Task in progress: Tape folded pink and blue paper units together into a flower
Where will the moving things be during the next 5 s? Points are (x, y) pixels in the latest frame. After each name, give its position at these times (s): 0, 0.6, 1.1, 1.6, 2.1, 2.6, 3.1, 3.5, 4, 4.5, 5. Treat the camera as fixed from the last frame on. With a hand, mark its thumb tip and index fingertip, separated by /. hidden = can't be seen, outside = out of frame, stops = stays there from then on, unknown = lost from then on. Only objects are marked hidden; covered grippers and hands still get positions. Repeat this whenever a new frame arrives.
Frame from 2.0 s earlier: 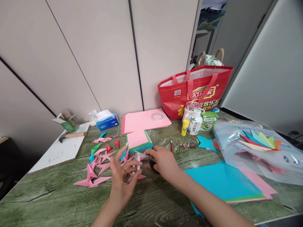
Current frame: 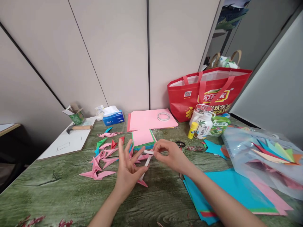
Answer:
roll of double-sided tape: (144, 168) (148, 175) stops
folded blue paper unit: (108, 131) (108, 131) (108, 131) (108, 131) (108, 131) (108, 131) (108, 131) (111, 128) (136, 133) (137, 144) (133, 140)
folded pink paper unit: hidden hidden (110, 151) (128, 145) (134, 145) (131, 153) (130, 152) (130, 152) (130, 152) hidden hidden
strip of white tape: hidden (101, 133) (89, 137) hidden hidden hidden hidden hidden hidden hidden hidden
left hand: (147, 164)/(119, 139) (119, 153)/(109, 131) (115, 152)/(96, 132) (128, 145)/(102, 133) (101, 144)/(80, 127) (99, 148)/(80, 132) (107, 126)/(92, 114) (109, 129)/(101, 115) (134, 138)/(112, 122) (137, 148)/(116, 130) (132, 145)/(107, 131)
right hand: (156, 153)/(158, 156) (151, 150)/(151, 144) (142, 143)/(140, 137) (130, 150)/(134, 132) (137, 149)/(138, 129) (131, 151)/(134, 129) (135, 145)/(138, 123) (137, 142)/(141, 120) (137, 135)/(147, 114) (139, 139)/(146, 116) (144, 136)/(145, 140)

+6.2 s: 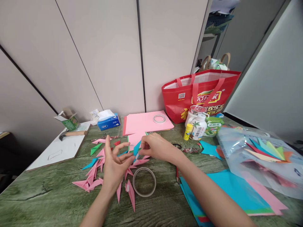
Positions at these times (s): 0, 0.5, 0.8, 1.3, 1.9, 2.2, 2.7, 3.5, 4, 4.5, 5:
folded blue paper unit: (137, 149) (137, 149) (136, 148) (131, 149) (134, 152) (134, 157) (135, 162) (136, 165) (139, 169) (135, 156) (137, 154)
strip of white tape: (137, 156) (138, 156) (138, 149) (134, 148) (131, 147) hidden hidden (132, 152) (135, 155) hidden hidden
strip of white tape: hidden hidden hidden hidden hidden hidden (123, 154) (123, 157) (126, 160) (123, 149) (126, 147)
strip of white tape: hidden hidden hidden hidden (92, 150) (93, 157) (91, 170) (87, 196) (91, 203) (91, 165) (100, 154)
left hand: (134, 156)/(107, 136) (135, 156)/(108, 136) (135, 156)/(108, 136) (132, 155)/(104, 136) (128, 159)/(100, 148) (129, 162)/(105, 156) (118, 176)/(120, 159) (106, 201)/(122, 165) (106, 223)/(123, 167) (128, 168)/(109, 149) (121, 147)/(109, 136)
right hand: (141, 153)/(144, 152) (141, 153)/(146, 152) (141, 155)/(142, 147) (137, 155)/(134, 147) (139, 155)/(134, 147) (140, 155)/(133, 148) (134, 156)/(135, 156) (134, 158)/(133, 150) (137, 162)/(130, 154) (137, 151)/(135, 146) (140, 149)/(135, 144)

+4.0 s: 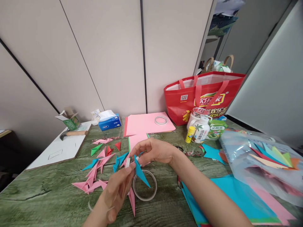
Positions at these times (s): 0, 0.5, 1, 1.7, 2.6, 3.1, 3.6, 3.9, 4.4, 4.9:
folded blue paper unit: (141, 173) (137, 159) stops
folded blue paper unit: (90, 165) (90, 165) (90, 165) (90, 165) (93, 164) (101, 148) (125, 152) (129, 150) (127, 152) (124, 147)
strip of white tape: (127, 163) (125, 151) (128, 149) (132, 145) hidden hidden hidden hidden hidden (131, 144)
strip of white tape: (91, 207) (92, 167) (101, 156) (112, 143) hidden hidden hidden hidden hidden hidden
left hand: outside/(124, 171) (129, 171)/(110, 151) (122, 150)/(110, 137) (122, 150)/(111, 137) (93, 164)/(81, 146) (106, 153)/(87, 132) (122, 155)/(103, 130) (125, 152)/(109, 132) (128, 152)/(109, 136) (127, 151)/(113, 139)
right hand: (139, 165)/(131, 157) (138, 153)/(136, 148) (141, 152)/(136, 146) (135, 149)/(136, 144) (139, 146)/(136, 144) (133, 153)/(132, 138) (130, 159)/(129, 137) (131, 157)/(132, 134) (131, 163)/(132, 133) (134, 146)/(135, 146)

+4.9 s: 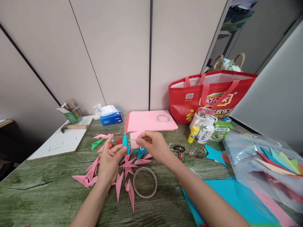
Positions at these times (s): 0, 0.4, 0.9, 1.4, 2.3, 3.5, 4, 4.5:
folded blue paper unit: (126, 144) (133, 146) (134, 147) (137, 147) (137, 149) (141, 161) (141, 161) (141, 164)
strip of white tape: (134, 141) (136, 148) (137, 151) (137, 153) (139, 156) (141, 154) hidden hidden
strip of white tape: hidden hidden hidden (121, 144) hidden (120, 150) (120, 155) (123, 155)
left hand: (129, 147)/(115, 135) (133, 149)/(121, 137) (133, 149)/(121, 137) (136, 150)/(123, 138) (139, 155)/(126, 138) (133, 162)/(137, 154) (133, 164)/(135, 158) (135, 163)/(140, 159)
right hand: (137, 143)/(137, 143) (141, 148)/(140, 149) (144, 149)/(144, 153) (145, 150)/(143, 152) (143, 152)/(140, 152) (144, 150)/(141, 154) (142, 152)/(138, 152) (141, 154)/(138, 151)

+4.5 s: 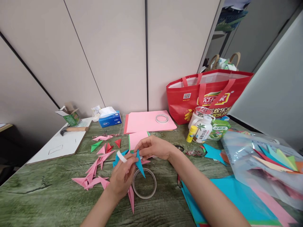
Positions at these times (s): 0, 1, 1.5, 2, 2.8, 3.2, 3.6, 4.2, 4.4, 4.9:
folded blue paper unit: (140, 165) (146, 159) stops
folded pink paper unit: hidden (106, 157) (105, 153) (105, 150) (127, 148) (131, 157) (133, 151) stops
strip of white tape: (121, 156) (137, 143) hidden hidden (139, 145) (137, 150) (137, 153) (136, 154) (136, 154) (137, 151)
left hand: (133, 164)/(138, 160) (134, 153)/(130, 138) (114, 152)/(117, 149) (107, 155)/(108, 155) (129, 149)/(129, 146) (131, 150)/(131, 147) (136, 155)/(135, 146) (133, 153)/(136, 146) (133, 152)/(136, 145) (136, 155)/(136, 146)
right hand: (139, 155)/(136, 152) (143, 146)/(139, 145) (146, 143)/(144, 142) (147, 142)/(146, 142) (144, 144)/(142, 145) (144, 146)/(142, 144) (141, 147)/(140, 149) stops

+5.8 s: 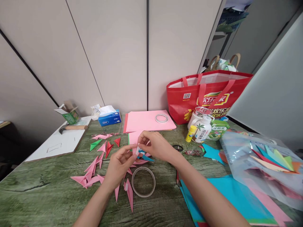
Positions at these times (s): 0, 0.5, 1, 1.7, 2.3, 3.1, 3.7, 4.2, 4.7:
folded pink paper unit: (135, 151) (135, 150) (134, 147) (132, 144) (130, 145) (130, 146) (131, 145) (133, 154) (135, 160)
strip of white tape: (137, 151) (138, 150) (137, 151) (133, 153) (131, 151) (130, 152) hidden hidden hidden
left hand: (137, 156)/(137, 146) (137, 156)/(137, 146) (139, 155)/(136, 141) (134, 153)/(129, 136) (131, 152)/(128, 137) (132, 153)/(127, 138) (135, 153)/(132, 148) (132, 156)/(133, 152) (129, 160)/(135, 159)
right hand: (141, 146)/(140, 146) (142, 146)/(140, 144) (142, 148)/(139, 142) (138, 149)/(137, 143) (135, 148)/(136, 140) (133, 152)/(134, 141) (137, 152)/(133, 139) (137, 149)/(137, 151) (135, 150)/(136, 152)

